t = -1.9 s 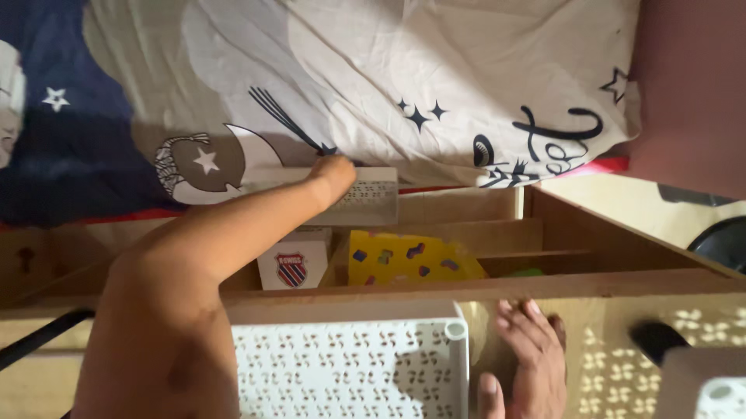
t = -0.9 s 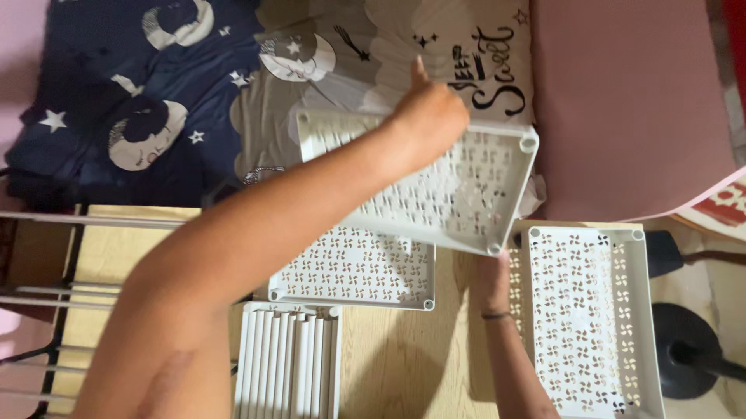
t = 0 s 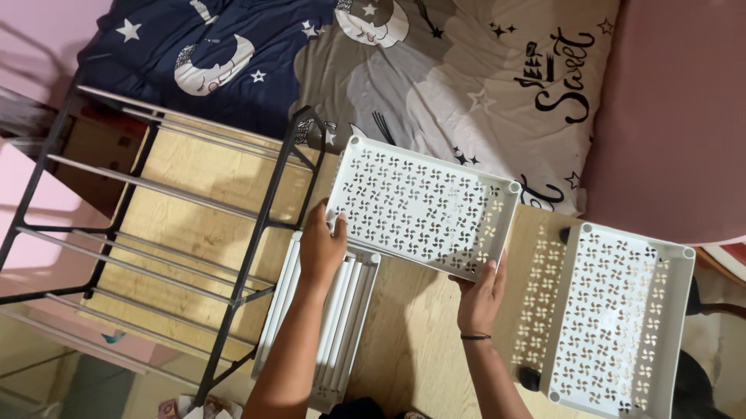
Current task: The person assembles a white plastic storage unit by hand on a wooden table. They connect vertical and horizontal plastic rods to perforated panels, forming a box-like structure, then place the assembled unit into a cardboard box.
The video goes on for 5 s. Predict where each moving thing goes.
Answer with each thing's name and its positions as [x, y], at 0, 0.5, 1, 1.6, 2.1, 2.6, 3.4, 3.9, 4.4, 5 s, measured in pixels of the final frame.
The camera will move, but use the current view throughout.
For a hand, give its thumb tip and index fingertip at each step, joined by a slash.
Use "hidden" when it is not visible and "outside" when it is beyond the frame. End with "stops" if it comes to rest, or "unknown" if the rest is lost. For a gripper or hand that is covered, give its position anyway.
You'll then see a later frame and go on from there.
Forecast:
white perforated tray with black wheels: [615, 320] [615, 320] [615, 320] [615, 320] [615, 320] [616, 311] [608, 377] [593, 379] [579, 381] [577, 376]
black caster wheel: [529, 378] [529, 378] [529, 378] [529, 378] [529, 378] [525, 359] [526, 415] outside outside outside
left hand: [341, 215]/[329, 198] [332, 214]/[327, 202] [331, 216]/[328, 206] [347, 226]/[322, 202] [493, 338]/[496, 318] [550, 372]/[541, 347] outside outside outside outside
right hand: [494, 264]/[498, 246] [487, 252]/[491, 235] [485, 256]/[488, 239] [490, 279]/[508, 254] [634, 381]/[681, 366] [617, 390]/[663, 372] outside/[568, 382] [560, 414]/[575, 376] [550, 414]/[593, 382] [555, 416]/[594, 381]

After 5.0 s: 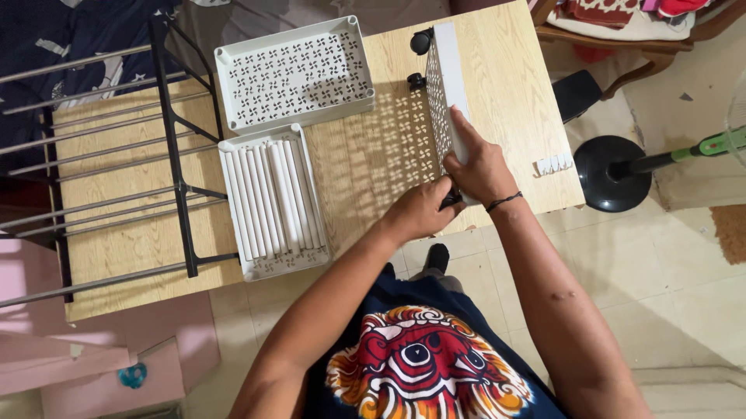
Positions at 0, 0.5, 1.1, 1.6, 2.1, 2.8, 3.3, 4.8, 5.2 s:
white perforated tray with black wheels: [449, 114] [446, 115] [446, 113] [448, 113] [450, 108] [450, 112] [448, 110] [460, 153] [441, 174]
black caster wheel: [450, 199] [450, 201] [449, 198] [448, 196] [455, 199] [457, 204] [454, 203] [270, 255] [286, 275]
left hand: [461, 207]/[449, 192] [462, 208]/[451, 192] [457, 205]/[445, 196] [457, 197]/[452, 186] [461, 206]/[450, 195] [465, 208]/[455, 199] [464, 204]/[458, 194] [285, 261]/[273, 243] [305, 277]/[293, 265]
right hand: [451, 154]/[456, 104] [451, 155]/[459, 104] [454, 156]/[457, 103] [455, 154]/[458, 102] [456, 153]/[461, 101] [455, 156]/[460, 104] [454, 156]/[456, 104] [486, 181]/[506, 147] [471, 201]/[490, 172]

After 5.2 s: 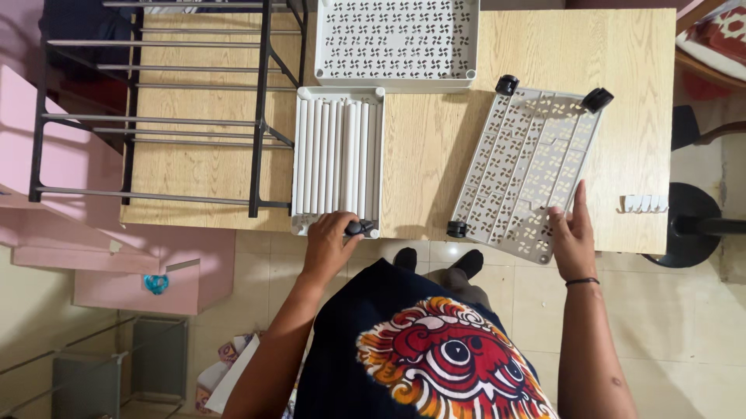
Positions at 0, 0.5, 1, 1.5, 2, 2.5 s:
white perforated tray with black wheels: [528, 172] [531, 179] [526, 180] [570, 188] [620, 171] [624, 115]
black caster wheel: [356, 228] [367, 226] [383, 228] stops
left hand: [362, 236]/[355, 221] [370, 228]/[361, 212] [465, 250]/[473, 228] [497, 277]/[499, 250] [579, 268]/[587, 232] [624, 223]/[612, 191]
right hand: [553, 209]/[584, 183] [554, 217]/[584, 195] [554, 216]/[581, 193] [582, 290]/[638, 233] [626, 204]/[613, 217] [649, 124]/[645, 156]

